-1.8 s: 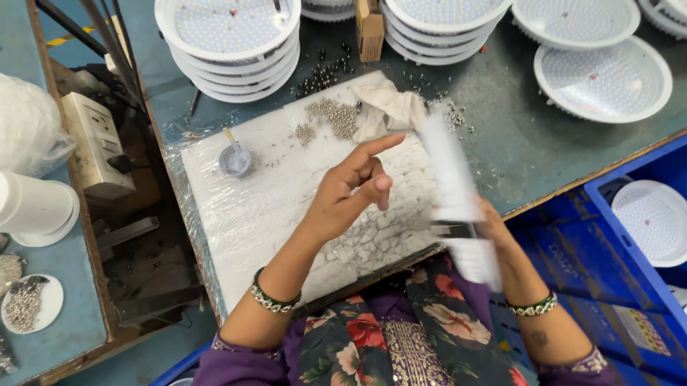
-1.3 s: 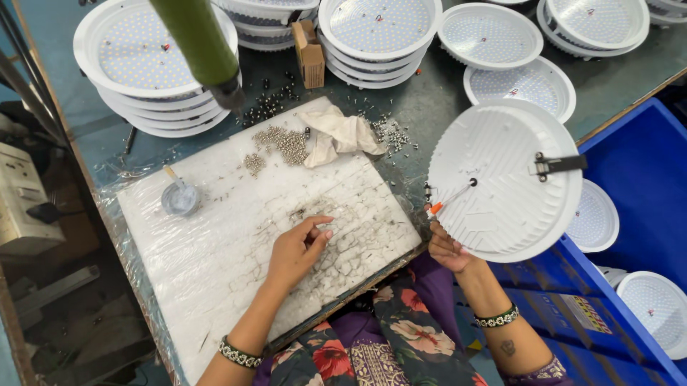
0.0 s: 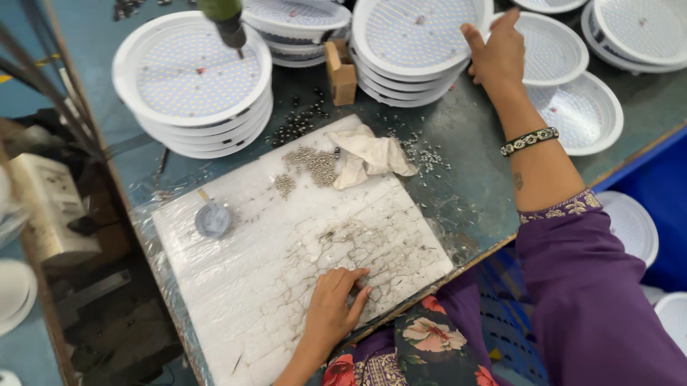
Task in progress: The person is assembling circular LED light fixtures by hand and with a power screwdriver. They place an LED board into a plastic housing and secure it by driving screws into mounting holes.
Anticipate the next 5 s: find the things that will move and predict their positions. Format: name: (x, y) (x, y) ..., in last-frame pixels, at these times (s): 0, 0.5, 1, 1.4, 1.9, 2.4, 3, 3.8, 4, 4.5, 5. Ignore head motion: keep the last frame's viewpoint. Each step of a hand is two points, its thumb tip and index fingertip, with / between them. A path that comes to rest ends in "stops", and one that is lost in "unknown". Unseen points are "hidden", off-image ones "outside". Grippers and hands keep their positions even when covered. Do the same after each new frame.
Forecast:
round white LED light fixture: (542, 48) (528, 37) (564, 83) (385, 247) (349, 273) (349, 259) (347, 255) (348, 256) (348, 255) (348, 257) (342, 260)
left hand: (368, 290)/(365, 272) (370, 286)/(367, 269) (368, 298)/(363, 282) (294, 278)/(290, 259) (298, 281)/(274, 256) (305, 251)/(288, 235) (304, 248)/(289, 240) (303, 249)/(289, 241) (303, 246)/(289, 242) (305, 249)/(290, 244) (334, 300)/(305, 263)
right hand: (472, 23)/(489, 29) (518, 80)/(544, 64) (622, 111)/(617, 110) (446, 279)/(456, 270) (407, 308)/(411, 288) (374, 315)/(382, 251) (371, 307)/(381, 249) (373, 317)/(381, 250) (372, 317)/(379, 251) (373, 317)/(381, 252) (382, 341)/(381, 265)

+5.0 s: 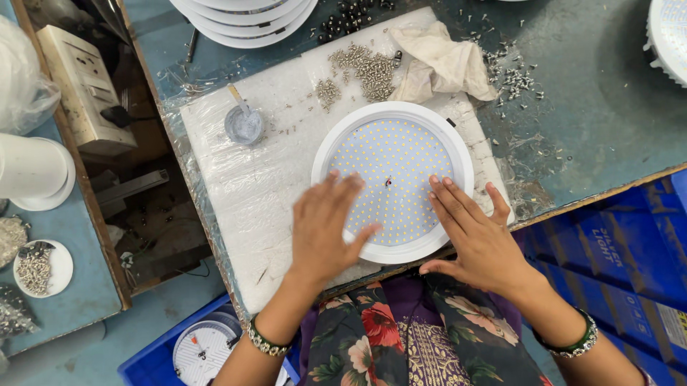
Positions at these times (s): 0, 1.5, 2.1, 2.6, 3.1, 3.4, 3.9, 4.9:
round white LED light fixture: (392, 182) (393, 182) (393, 182) (392, 183) (392, 178) (392, 177) (392, 177) (392, 197)
left hand: (375, 222)/(350, 178) (369, 230)/(361, 201) (365, 228)/(361, 200) (367, 226)/(362, 199) (365, 209)/(360, 179) (362, 209)/(361, 180) (361, 207)/(360, 179) (333, 124)/(337, 92)
right hand: (419, 271)/(433, 195) (426, 243)/(429, 180) (432, 240)/(427, 179) (425, 249)/(427, 182) (409, 249)/(420, 176) (408, 244)/(420, 174) (407, 244)/(420, 173) (437, 185)/(459, 117)

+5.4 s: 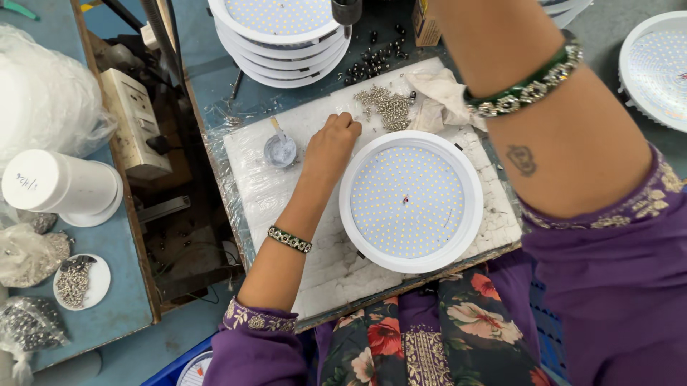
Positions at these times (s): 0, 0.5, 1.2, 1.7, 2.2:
green power screwdriver: (346, 10) (455, 74) (563, 134) (519, 111) (445, 66)
small silver screws: hidden (364, 168) (390, 212) (381, 202) hidden
left hand: (348, 138)/(354, 134) (370, 170)/(372, 164) (396, 212)/(399, 204) (378, 211)/(382, 203) (376, 215)/(375, 198)
right hand: (432, 1)/outside (462, 16)/(472, 6) (487, 191)/(488, 154) (462, 152)/(466, 114) (489, 135)/(496, 88)

